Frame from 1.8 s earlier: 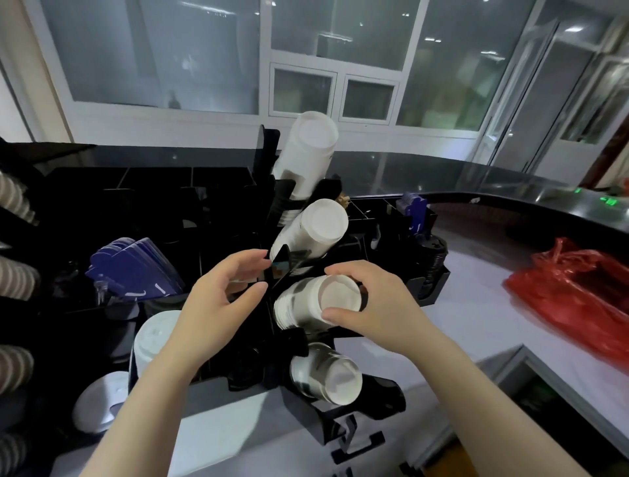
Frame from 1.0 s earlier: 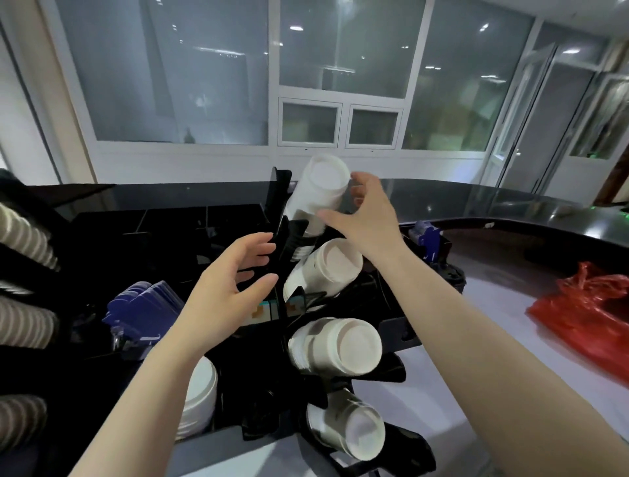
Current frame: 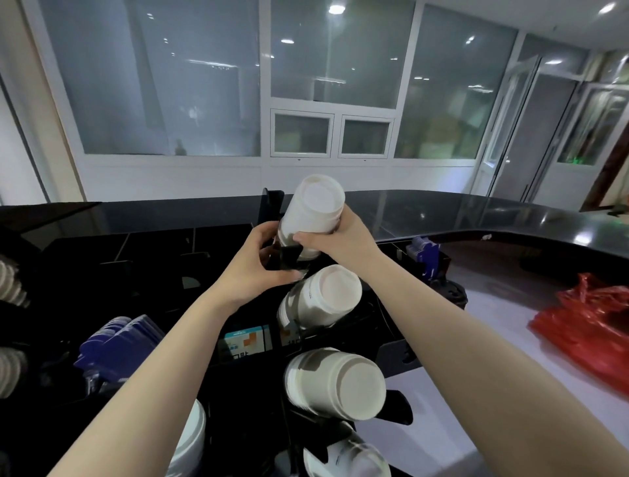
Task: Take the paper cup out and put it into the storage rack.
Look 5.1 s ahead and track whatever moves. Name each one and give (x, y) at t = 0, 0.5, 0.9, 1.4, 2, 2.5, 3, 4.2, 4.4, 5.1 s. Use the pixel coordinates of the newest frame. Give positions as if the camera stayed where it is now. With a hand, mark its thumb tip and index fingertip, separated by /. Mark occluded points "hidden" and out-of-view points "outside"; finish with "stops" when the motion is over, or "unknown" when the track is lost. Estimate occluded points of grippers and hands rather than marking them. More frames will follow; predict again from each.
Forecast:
stack of white paper cups: (313, 210) (321, 202) (322, 201) (351, 194) (394, 380) outside outside (354, 470) stops
left hand: (300, 276)/(287, 224) (307, 272)/(284, 214) (306, 267)/(295, 217) (297, 237)/(295, 206) (314, 426)/(318, 394) outside outside (221, 334)/(237, 311) (233, 293)/(245, 274) (269, 258)/(264, 232)
right hand: (294, 238)/(315, 207) (300, 223)/(325, 196) (301, 224)/(326, 196) (340, 238)/(356, 188) (454, 458)/(483, 336) outside/(492, 476) outside/(376, 450) (335, 281)/(328, 259) (304, 245)/(319, 200) (310, 239)/(309, 193)

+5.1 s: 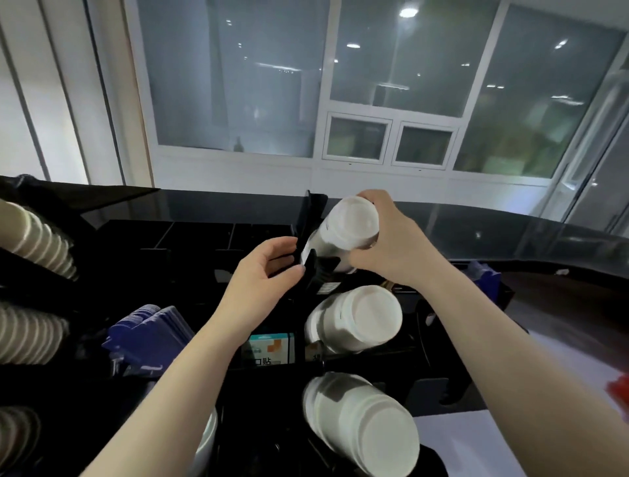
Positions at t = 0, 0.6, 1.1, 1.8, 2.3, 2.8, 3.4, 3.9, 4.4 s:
stack of white paper cups: (343, 230) (345, 231) (356, 230) (359, 229) (366, 215) (378, 206) (380, 333) outside outside
left hand: (302, 266)/(300, 238) (312, 260)/(308, 238) (311, 262)/(311, 241) (336, 294)/(318, 243) (305, 252)/(311, 232) (321, 248)/(335, 230) (305, 381)/(306, 336) outside outside
right hand: (350, 252)/(355, 200) (330, 258)/(359, 205) (342, 254)/(369, 203) (346, 251)/(371, 201) (363, 228)/(393, 182) (368, 236)/(423, 162) (379, 409)/(452, 331) outside outside

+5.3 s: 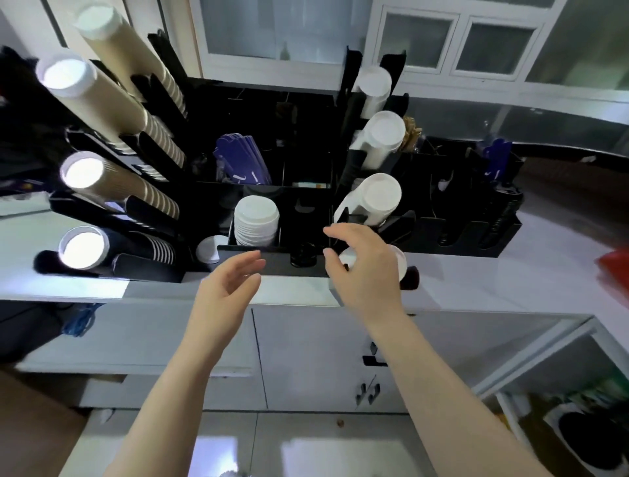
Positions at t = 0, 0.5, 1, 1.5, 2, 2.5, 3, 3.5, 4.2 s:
stack of white cup lids: (257, 217) (257, 217) (256, 216) (256, 218) (260, 211) (248, 203) (206, 218) (210, 236) (211, 234)
left hand: (256, 277)/(262, 252) (203, 247)/(208, 226) (246, 259)/(233, 217) (248, 260)/(232, 218) (238, 256)/(228, 220) (225, 261)/(212, 223) (207, 264)/(174, 227) (208, 267)/(182, 230) (208, 260)/(198, 231)
right hand: (329, 250)/(325, 229) (250, 237)/(251, 219) (239, 221)/(265, 188) (242, 234)/(263, 198) (249, 223)/(271, 182) (233, 217)/(257, 174) (198, 235)/(208, 189) (200, 258)/(214, 209) (211, 241)/(217, 239)

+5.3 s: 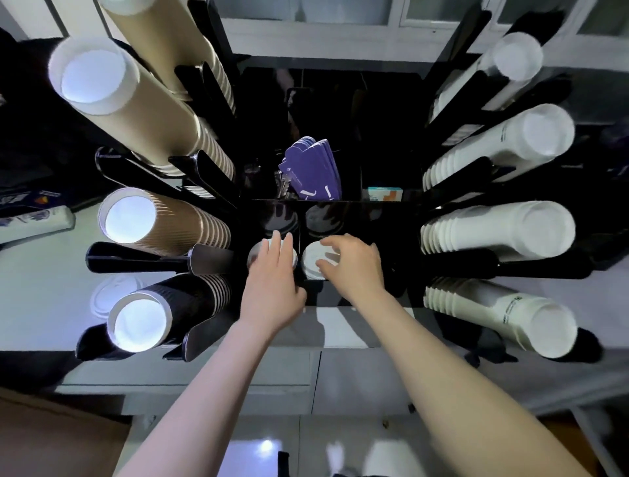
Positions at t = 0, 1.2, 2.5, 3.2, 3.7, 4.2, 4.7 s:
stack of black cup lids: hidden hidden (626, 203) outside (565, 205) (548, 223) (544, 229)
left hand: (295, 285)/(286, 233) outside (555, 236)/(530, 199) (551, 241)/(530, 198) (548, 252)/(536, 210) stops
right hand: (319, 258)/(319, 239) outside (612, 221)/(621, 187) outside (562, 229)/(563, 193) (536, 240)/(536, 203) (554, 260)/(560, 250)

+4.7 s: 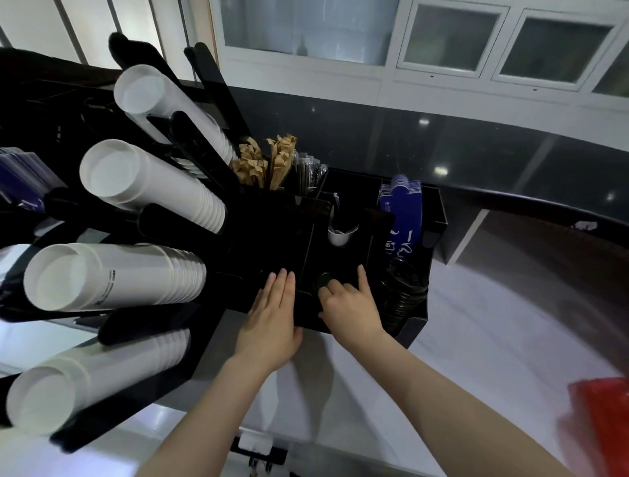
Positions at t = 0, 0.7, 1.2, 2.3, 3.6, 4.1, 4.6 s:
stack of black cup lids: (404, 285) (399, 285) (394, 287) (301, 255) (271, 273) (265, 270) (265, 270)
left hand: (301, 316)/(287, 265) (301, 319)/(286, 266) (301, 319)/(287, 268) (274, 316)/(259, 264) (263, 316)/(240, 271) (279, 321)/(271, 277) (292, 303)/(291, 265)
right hand: (331, 325)/(334, 315) (382, 300)/(393, 251) (382, 308)/(382, 261) (290, 280)/(303, 231) (269, 287)/(268, 266) (329, 290)/(328, 266) (361, 321)/(376, 277)

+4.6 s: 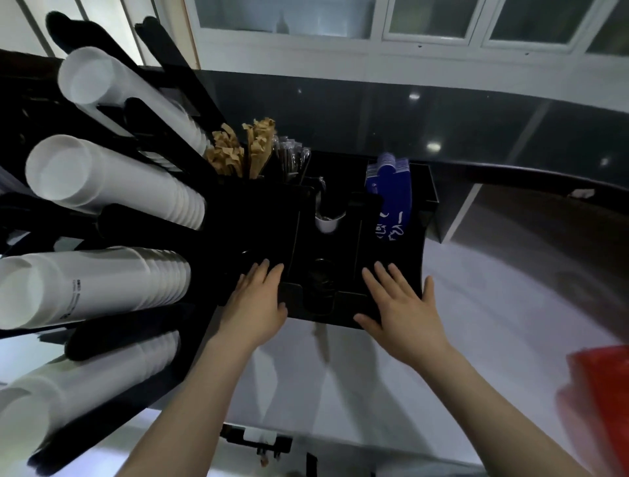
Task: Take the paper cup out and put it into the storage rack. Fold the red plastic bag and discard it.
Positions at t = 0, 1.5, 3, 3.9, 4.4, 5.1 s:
red plastic bag: (602, 403) (602, 403) (602, 403) (602, 403) (602, 403) outside
left hand: (283, 295)/(279, 257) (299, 315)/(294, 270) (310, 334)/(303, 274) outside outside outside/(619, 410)
right hand: (355, 309)/(367, 262) (317, 275)/(325, 234) (373, 297)/(370, 255) outside outside outside

